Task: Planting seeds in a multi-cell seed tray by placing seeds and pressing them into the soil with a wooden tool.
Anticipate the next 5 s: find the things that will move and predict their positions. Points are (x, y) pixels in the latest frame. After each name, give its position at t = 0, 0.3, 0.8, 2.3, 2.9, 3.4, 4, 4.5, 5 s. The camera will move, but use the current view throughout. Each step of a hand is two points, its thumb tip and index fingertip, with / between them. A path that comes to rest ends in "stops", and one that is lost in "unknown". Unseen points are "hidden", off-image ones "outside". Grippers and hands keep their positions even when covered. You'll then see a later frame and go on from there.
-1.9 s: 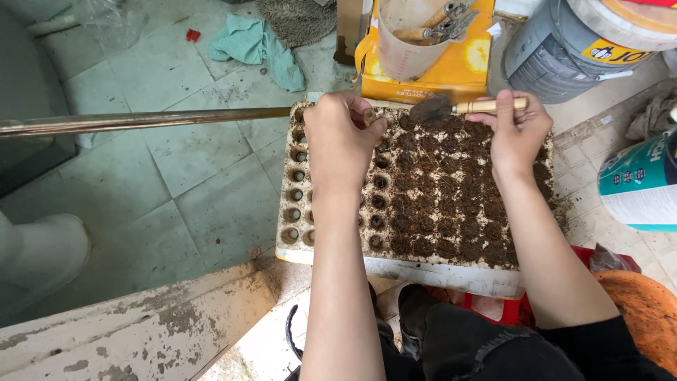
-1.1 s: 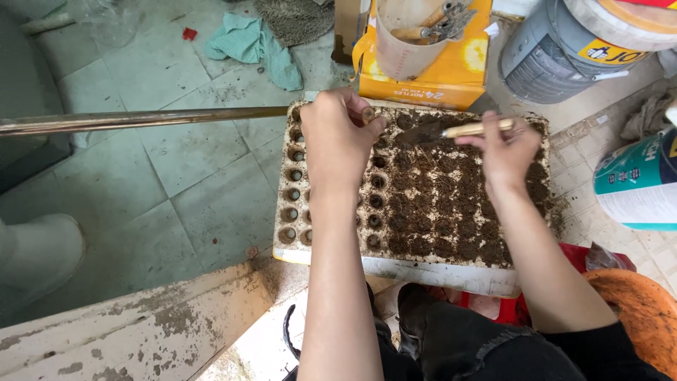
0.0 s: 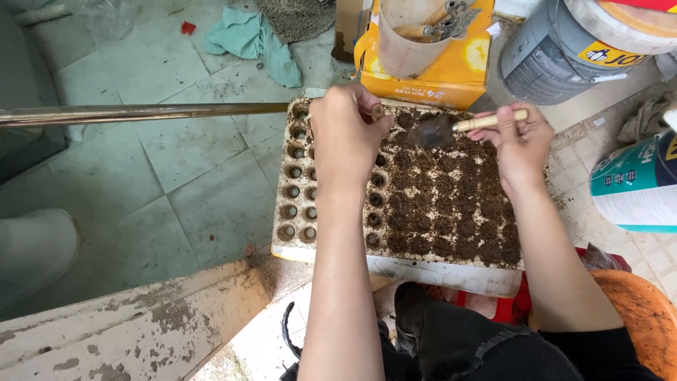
small trowel with wooden handle: (464, 126) (458, 134) (461, 133) (455, 147) (465, 129) (462, 133) (455, 130) (453, 134) (470, 140)
wooden dibber stick: (377, 111) (375, 112) (392, 117) (378, 114) (381, 114) (393, 115) (394, 112) (397, 115) (406, 120)
left hand: (388, 124)/(379, 114) (387, 123)/(377, 116) (402, 127)/(395, 121) (385, 127)/(381, 118) (390, 127)/(386, 117) (399, 122)/(393, 119) (401, 122)/(398, 118) (403, 125)/(400, 122) (410, 132)/(404, 130)
right hand: (503, 108)/(499, 109) (498, 113)/(500, 112) (500, 109)/(498, 108) (488, 121)/(481, 120) (506, 112)/(503, 111) (501, 118)/(501, 116) (495, 121)/(493, 122) (491, 123)/(489, 126) (500, 114)/(501, 118)

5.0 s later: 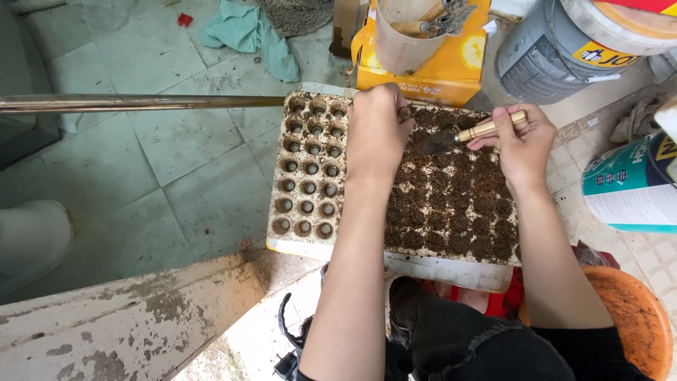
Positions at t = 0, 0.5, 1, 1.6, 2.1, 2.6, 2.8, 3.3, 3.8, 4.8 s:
small trowel with wooden handle: (465, 135) (461, 128) (461, 110) (453, 111) (445, 113) (464, 107) (452, 117) (463, 110) (459, 114) (450, 123)
wooden dibber stick: (403, 114) (404, 104) (389, 97) (381, 93) stops
left hand: (407, 126)/(401, 123) (408, 115)/(405, 109) (391, 103)/(391, 93) (391, 103)/(388, 94) (390, 103)/(390, 100) (392, 104)/(387, 95) stops
right hand: (496, 110)/(496, 115) (498, 107)/(495, 111) (497, 103)/(497, 100) (484, 105)/(484, 107) (476, 105)/(474, 107) (502, 101)/(498, 110) (489, 106)/(485, 110) (493, 108)/(490, 107) (493, 114)/(489, 114) (486, 113)/(482, 115)

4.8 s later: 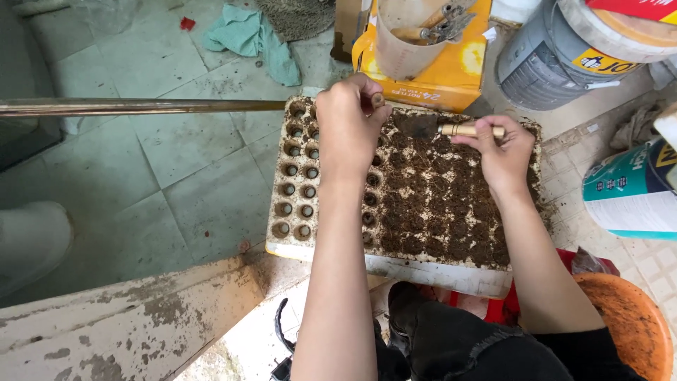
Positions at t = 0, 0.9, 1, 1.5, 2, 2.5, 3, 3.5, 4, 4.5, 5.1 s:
small trowel with wooden handle: (447, 129) (445, 131) (446, 135) (442, 151) (443, 160) (458, 163) (454, 156) (444, 157) (433, 170) (444, 165) (638, 327)
wooden dibber stick: (377, 101) (375, 101) (371, 100) (372, 101) (373, 101) (373, 101) (372, 100) (373, 101) (372, 101) (397, 102) (583, 296)
left hand: (387, 110)/(381, 100) (384, 111)/(378, 101) (383, 109)/(376, 105) (385, 110)/(379, 104) (385, 111)/(379, 108) (384, 110)/(376, 109) (385, 108)/(378, 104) (384, 109)/(377, 106) (384, 110)/(378, 111) (406, 114)/(406, 106) (609, 327)/(621, 310)
right hand: (483, 120)/(479, 122) (483, 119)/(476, 121) (478, 126)/(472, 125) (468, 138)/(466, 135) (468, 146)/(465, 144) (486, 142)/(482, 146) (480, 140)/(476, 139) (470, 141)/(466, 140) (456, 152)/(451, 151) (470, 149)/(470, 135) (675, 333)/outside

